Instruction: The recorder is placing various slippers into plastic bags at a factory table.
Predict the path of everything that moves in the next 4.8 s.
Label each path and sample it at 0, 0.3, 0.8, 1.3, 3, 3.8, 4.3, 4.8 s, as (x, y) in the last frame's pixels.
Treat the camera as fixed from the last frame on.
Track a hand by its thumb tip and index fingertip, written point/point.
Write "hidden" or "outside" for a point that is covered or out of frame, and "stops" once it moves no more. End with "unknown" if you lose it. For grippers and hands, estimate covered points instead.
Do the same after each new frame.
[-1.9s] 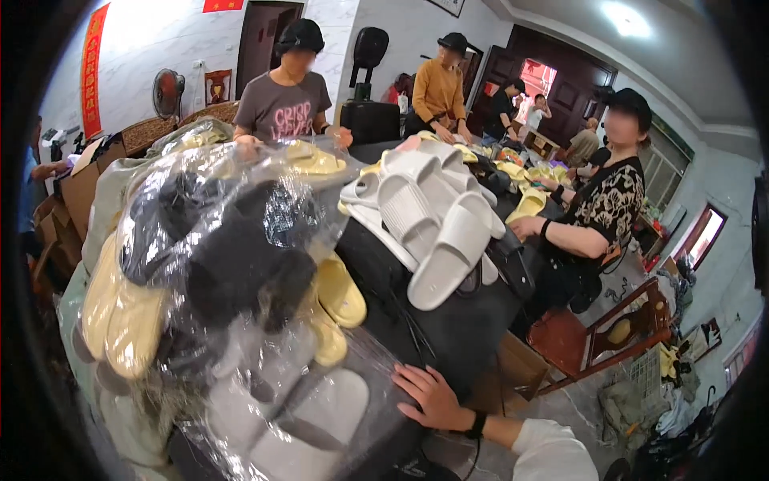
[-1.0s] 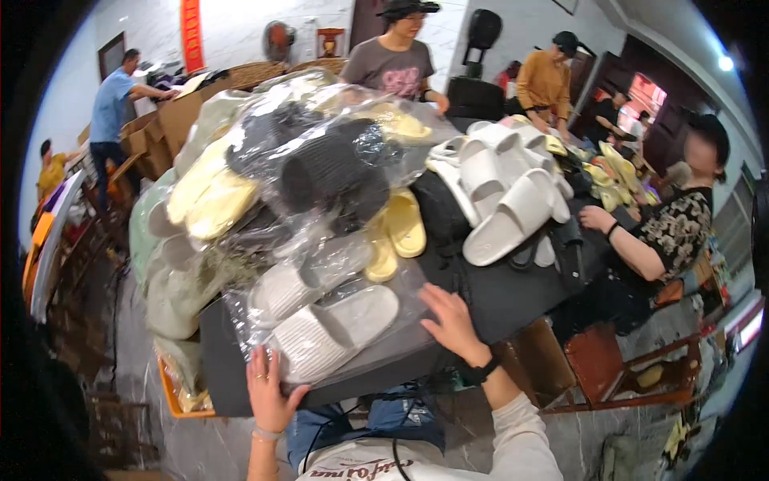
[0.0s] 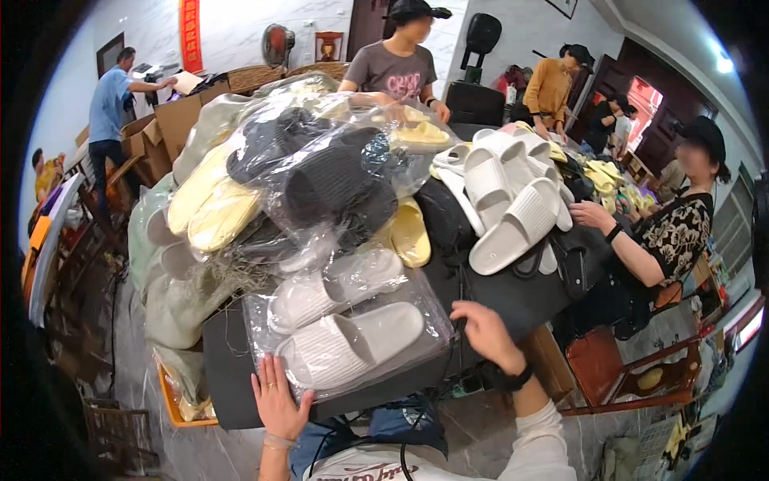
pair of light grey slippers: (344, 319) (344, 319) (344, 319) (344, 319) (344, 319) (344, 319) (329, 321) (435, 318)
clear plastic bag: (348, 327) (348, 327) (348, 327) (348, 327) (348, 327) (343, 326) (333, 327) (337, 339)
pair of yellow slippers: (407, 232) (405, 235) (408, 166) (407, 150) stops
right hand: (465, 319)/(455, 313) (424, 252)/(427, 262) (424, 171)/(425, 175) (409, 173)/(410, 182) (419, 266)/(416, 270) (398, 315)/(382, 308) (352, 307)/(339, 301) (453, 302)/(442, 300)

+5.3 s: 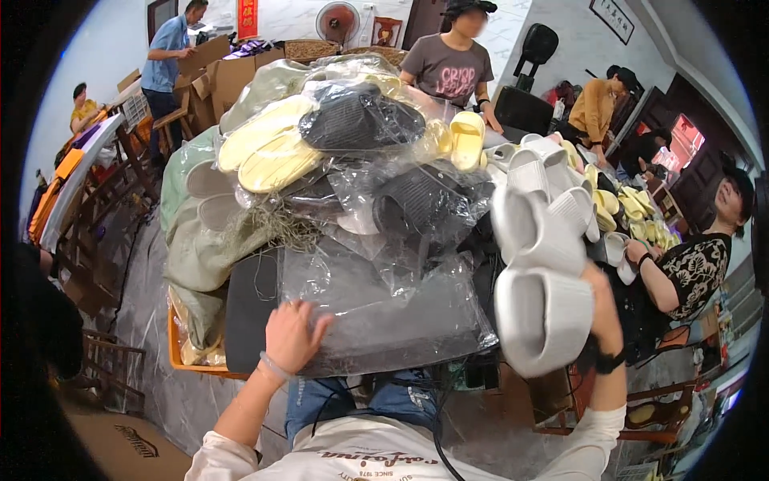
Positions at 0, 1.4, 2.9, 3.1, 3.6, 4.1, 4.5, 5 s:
pair of light grey slippers: (544, 279) (416, 272) (371, 325) (366, 326) (405, 310) (352, 325) (395, 308) (388, 306)
clear plastic bag: (384, 303) (359, 301) (308, 316) (317, 308) (333, 302) stops
left hand: (330, 323)/(312, 310) (306, 254)/(286, 275) (283, 245)/(283, 250) (282, 248)/(287, 252) (282, 260)/(267, 243) (317, 330)/(303, 298) (313, 329)/(290, 292) (287, 318)/(274, 301)
right hand: (561, 292)/(559, 272) (421, 252)/(421, 245) (405, 325)/(401, 301) (389, 326)/(386, 314) (410, 316)/(412, 298) (348, 322)/(345, 315) (398, 308)/(398, 300) (385, 303)/(386, 296)

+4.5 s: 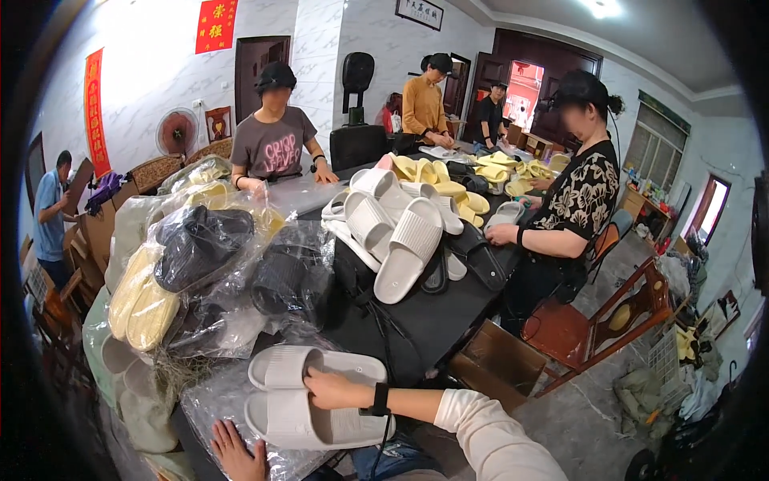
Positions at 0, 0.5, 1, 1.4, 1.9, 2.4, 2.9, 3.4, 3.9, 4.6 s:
pair of light grey slippers: (312, 396) (305, 397) (309, 394) (315, 394) (319, 389) (383, 174) (387, 182) stops
left hand: (263, 445)/(227, 424) (238, 446)/(220, 438) (244, 437)/(224, 419) (263, 421)/(239, 405) (263, 426)/(240, 410) stops
right hand: (316, 394)/(313, 387) (301, 396)/(300, 389) (330, 395)/(319, 374) (330, 394)/(320, 376) (345, 382)/(333, 373) (410, 177)/(411, 167) (392, 275)/(394, 247) (401, 249)/(400, 232) (368, 275)/(361, 266) (372, 275)/(366, 267)

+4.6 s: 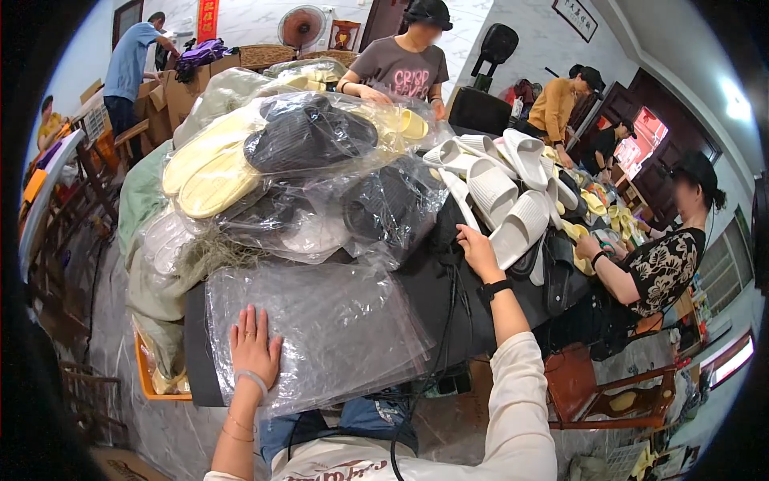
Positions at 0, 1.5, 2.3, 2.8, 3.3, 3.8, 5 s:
pair of black slippers: (390, 207) (360, 331) (367, 322) (357, 328) (346, 329) (359, 325) (367, 326)
clear plastic bag: (392, 212) (346, 334) (346, 320) (338, 330) (333, 329) (325, 336) (269, 333)
left hand: (277, 340)/(260, 313) (295, 355)/(272, 313) (296, 342)/(268, 303) (273, 343)/(268, 337) (281, 390)/(250, 339) (282, 381)/(259, 340) (290, 370)/(269, 340)
right hand: (462, 240)/(459, 229) (315, 358)/(300, 341) (398, 238)/(398, 234) (424, 308)/(416, 314) (372, 326)/(365, 304) (378, 327)/(365, 298) (417, 352)/(412, 333)

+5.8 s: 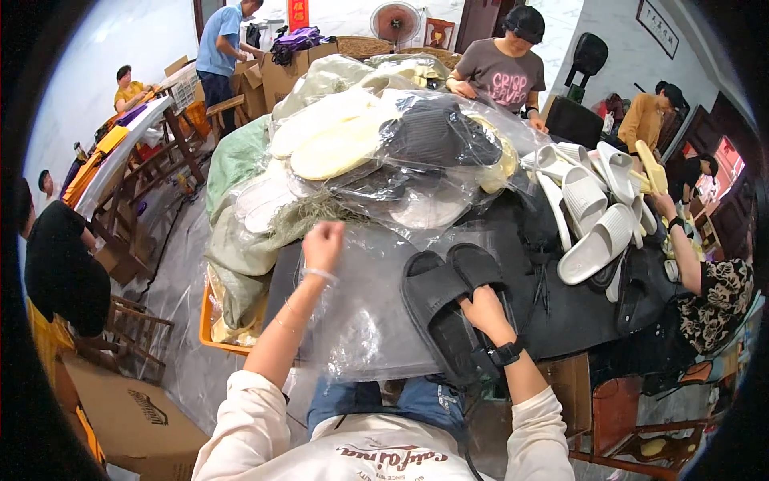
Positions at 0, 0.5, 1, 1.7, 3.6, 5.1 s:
pair of black slippers: (460, 310) (465, 308) (420, 280) (489, 280) (616, 196) (611, 199)
clear plastic bag: (367, 301) (362, 309) (354, 307) (367, 304) (413, 302) hidden
bagged pair of black slippers: (439, 135) (439, 135) (439, 135) (439, 135) (439, 135) (415, 286)
left hand: (342, 225)/(335, 227) (374, 265)/(369, 247) (382, 277)/(383, 248) (395, 306)/(391, 269) (367, 329)/(360, 296) (368, 334)/(361, 309)
right hand: (460, 298)/(473, 294) (466, 297)/(474, 290) (426, 276)/(432, 265) (487, 267)/(499, 264) (580, 185)/(588, 182) (564, 276)/(553, 298)

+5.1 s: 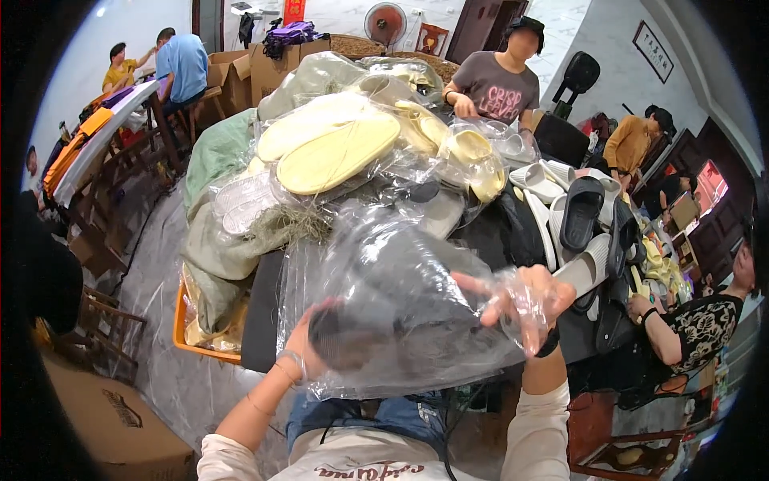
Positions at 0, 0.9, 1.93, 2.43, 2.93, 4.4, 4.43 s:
bagged pair of black slippers: (402, 307) (377, 324) (403, 317) (395, 319) (393, 312) (380, 310) (382, 309)
left hand: (349, 350)/(341, 323) (284, 256)/(286, 262) (351, 263)/(342, 246) unknown
right hand: (556, 305)/(543, 324) (532, 281)/(511, 289) (526, 308)/(522, 293) (542, 300)/(530, 291) (451, 299)/(442, 290) (398, 312)/(411, 303) (398, 312)/(411, 303)

